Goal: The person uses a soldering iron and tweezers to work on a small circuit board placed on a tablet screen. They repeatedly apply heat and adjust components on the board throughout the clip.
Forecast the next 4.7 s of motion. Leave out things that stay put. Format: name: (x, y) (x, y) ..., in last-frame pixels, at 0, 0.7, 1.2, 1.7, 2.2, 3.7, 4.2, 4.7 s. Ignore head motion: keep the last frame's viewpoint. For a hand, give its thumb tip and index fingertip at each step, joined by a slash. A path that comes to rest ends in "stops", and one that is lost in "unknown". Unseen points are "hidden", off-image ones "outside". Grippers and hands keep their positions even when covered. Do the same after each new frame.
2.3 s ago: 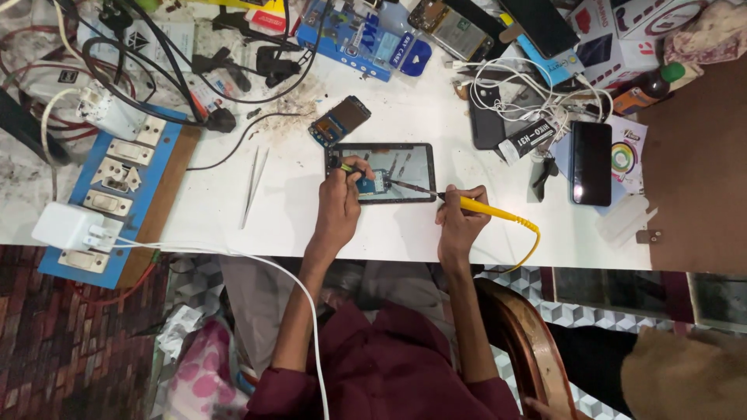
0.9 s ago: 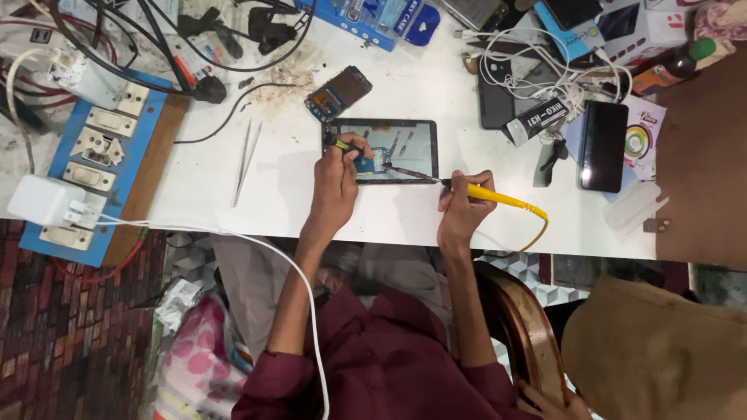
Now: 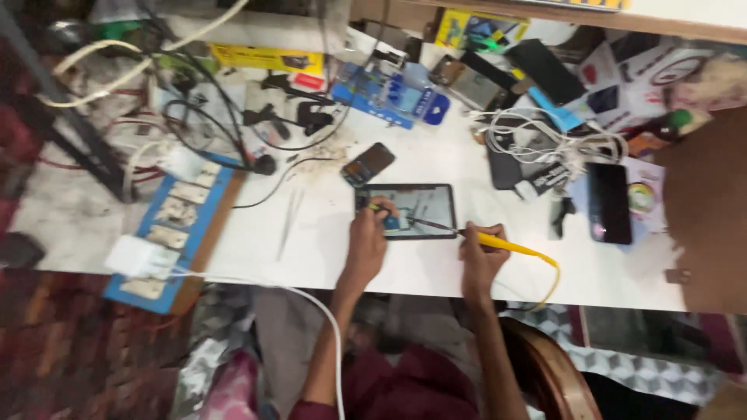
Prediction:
yellow soldering iron: (483, 238) (487, 239) (485, 237) (485, 232) (486, 227) (477, 222) (466, 224) (472, 224)
small black and green screwdriver: (373, 208) (399, 208) (442, 226) (372, 199) (365, 195) (502, 237) (487, 236) (492, 233)
left hand: (377, 212)/(385, 208) (406, 208)/(418, 212) (446, 232)/(461, 227) (376, 203)/(385, 198) (372, 212)/(380, 196) (490, 239)/(487, 225) (482, 240)/(486, 229) (486, 240)/(489, 224)
right hand: (469, 222)/(476, 232) (470, 222)/(478, 233) (470, 222)/(477, 233) (469, 217)/(476, 229) (473, 213)/(481, 227) (449, 248)/(465, 229) (613, 197)/(634, 204) (586, 194)/(635, 193)

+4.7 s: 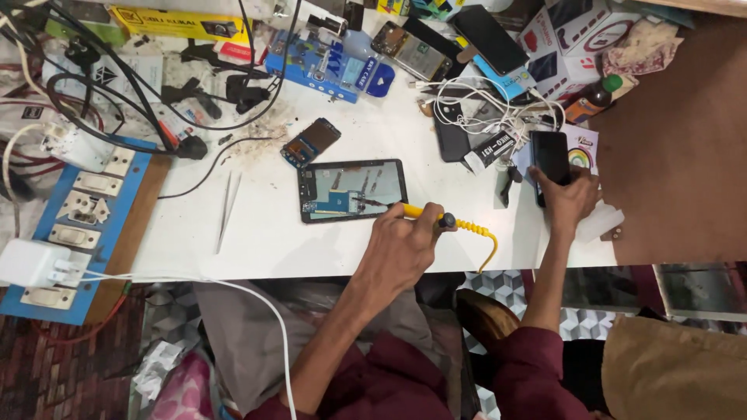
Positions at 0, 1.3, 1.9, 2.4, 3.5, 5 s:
yellow soldering iron: (418, 212) (416, 215) (441, 247) (422, 257) (441, 213) (433, 219)
small black and green screwdriver: (438, 220) (442, 239) (453, 264) (463, 286) (305, 200) (300, 209)
left hand: (433, 228)/(434, 212) (429, 235)/(443, 212) (467, 262)/(475, 252) (433, 272)/(447, 252) (312, 193)/(322, 193) (308, 201)/(321, 204)
right hand: (529, 173)/(572, 169) (598, 255)/(611, 252) (414, 256)/(418, 251) (425, 260)/(427, 255) (423, 206)/(424, 208) (418, 210)/(419, 213)

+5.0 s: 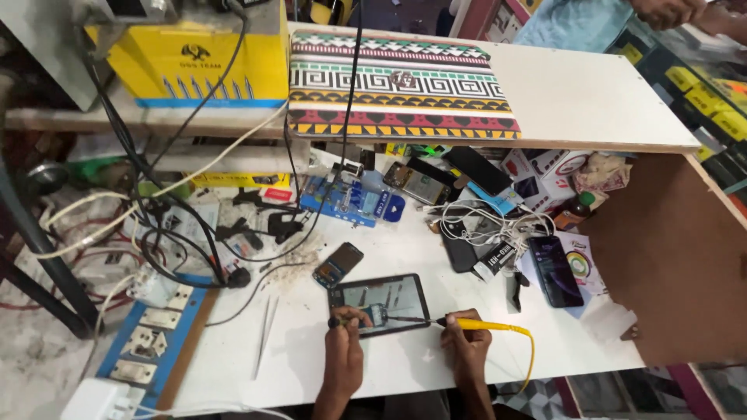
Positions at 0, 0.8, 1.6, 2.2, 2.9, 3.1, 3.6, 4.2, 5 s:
small black and green screwdriver: (344, 322) (338, 319) (336, 313) (334, 304) (343, 301) stops
left hand: (352, 314)/(362, 316) (348, 313)/(357, 310) (340, 311)/(353, 309) (343, 302)/(352, 295) (348, 301)/(359, 302) (351, 302)/(360, 303) (352, 304)/(360, 305) stops
right hand: (449, 315)/(450, 317) (464, 311)/(462, 314) (469, 305)/(460, 309) (457, 308)/(458, 316) (453, 310)/(457, 318) (453, 311)/(456, 319) (452, 309)/(453, 314) (449, 309)/(450, 314) (453, 304)/(454, 309)

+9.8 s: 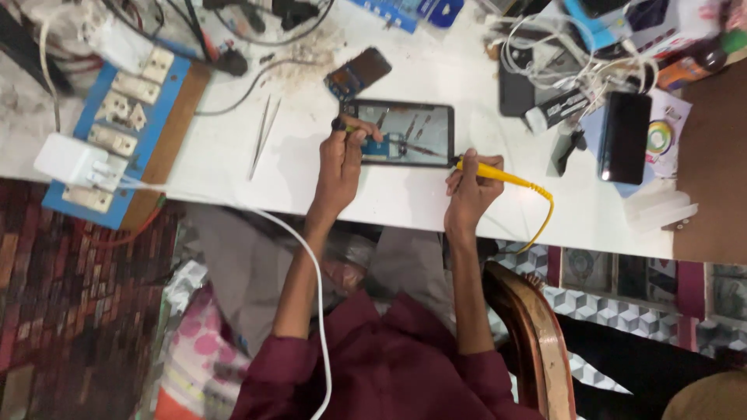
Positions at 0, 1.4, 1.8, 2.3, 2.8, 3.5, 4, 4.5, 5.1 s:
right hand: (472, 150)/(472, 166) (486, 149)/(482, 153) (486, 153)/(482, 151) (482, 152)/(482, 157) (478, 151)/(478, 163) (473, 154)/(478, 167) (470, 153)/(477, 166) (466, 155)/(475, 169) (481, 154)/(482, 167)

